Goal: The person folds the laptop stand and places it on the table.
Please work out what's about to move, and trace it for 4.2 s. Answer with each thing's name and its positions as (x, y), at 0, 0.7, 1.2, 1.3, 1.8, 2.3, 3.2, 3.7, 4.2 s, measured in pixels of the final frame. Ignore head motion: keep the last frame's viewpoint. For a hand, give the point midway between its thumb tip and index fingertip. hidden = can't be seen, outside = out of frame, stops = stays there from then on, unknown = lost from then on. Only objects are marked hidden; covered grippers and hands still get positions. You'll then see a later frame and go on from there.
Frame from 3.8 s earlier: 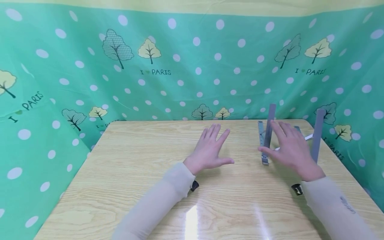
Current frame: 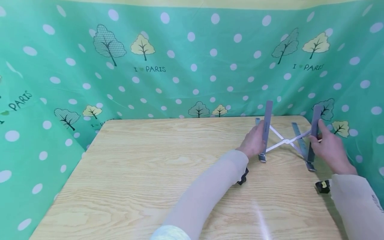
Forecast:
gray folding laptop stand: (287, 141) (284, 142) (276, 142) (274, 142) (268, 143) (262, 142) (247, 142) (239, 142) (232, 142)
left hand: (264, 132) (261, 130) (253, 130) (252, 130) (245, 131) (238, 132) (223, 132) (215, 132) (208, 132)
right hand: (317, 127) (313, 127) (305, 128) (304, 127) (295, 127) (288, 127) (271, 126) (262, 125) (255, 124)

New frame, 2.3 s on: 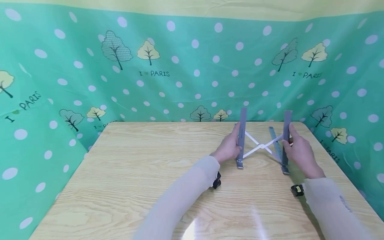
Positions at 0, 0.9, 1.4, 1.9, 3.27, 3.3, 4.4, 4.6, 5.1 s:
gray folding laptop stand: (262, 146) (248, 145) (240, 145) (234, 145) (220, 145) (220, 145) (210, 145) (209, 145) (203, 146)
left hand: (239, 135) (224, 135) (216, 135) (210, 135) (195, 137) (195, 137) (185, 138) (183, 139) (178, 139)
right hand: (288, 131) (271, 130) (263, 130) (256, 129) (240, 128) (239, 128) (229, 129) (227, 129) (221, 129)

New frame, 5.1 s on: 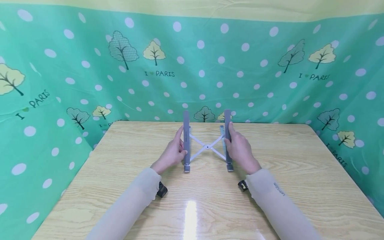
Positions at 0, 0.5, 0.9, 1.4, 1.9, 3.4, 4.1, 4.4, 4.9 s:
right hand: (225, 130) (224, 130) (225, 131) (226, 133) (226, 134) (225, 134) (221, 135) stops

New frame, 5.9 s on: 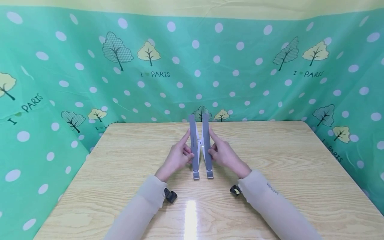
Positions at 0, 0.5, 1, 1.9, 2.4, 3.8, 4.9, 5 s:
left hand: (189, 143) (192, 145) (193, 145) (194, 144) (197, 142) (191, 167) (186, 164) (186, 163)
right hand: (207, 140) (205, 142) (204, 141) (206, 141) (208, 141) (209, 125) (212, 130) (212, 130)

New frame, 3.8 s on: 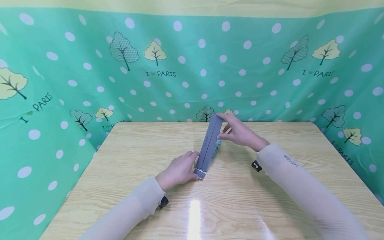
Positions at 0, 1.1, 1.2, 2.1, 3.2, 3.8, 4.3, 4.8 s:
left hand: (197, 167) (192, 164) (191, 163) (191, 166) (188, 159) (184, 152) (180, 152) (178, 153)
right hand: (215, 125) (218, 130) (218, 131) (218, 127) (219, 130) (218, 134) (221, 132) (224, 131)

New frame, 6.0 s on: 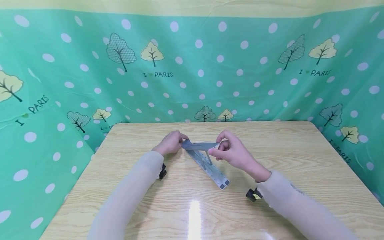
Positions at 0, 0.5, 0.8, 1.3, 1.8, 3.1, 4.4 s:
left hand: (182, 143) (185, 141) (186, 141) (186, 146) (187, 145) (195, 142) (195, 160)
right hand: (212, 149) (208, 151) (206, 152) (206, 150) (204, 152) (203, 153) (207, 157)

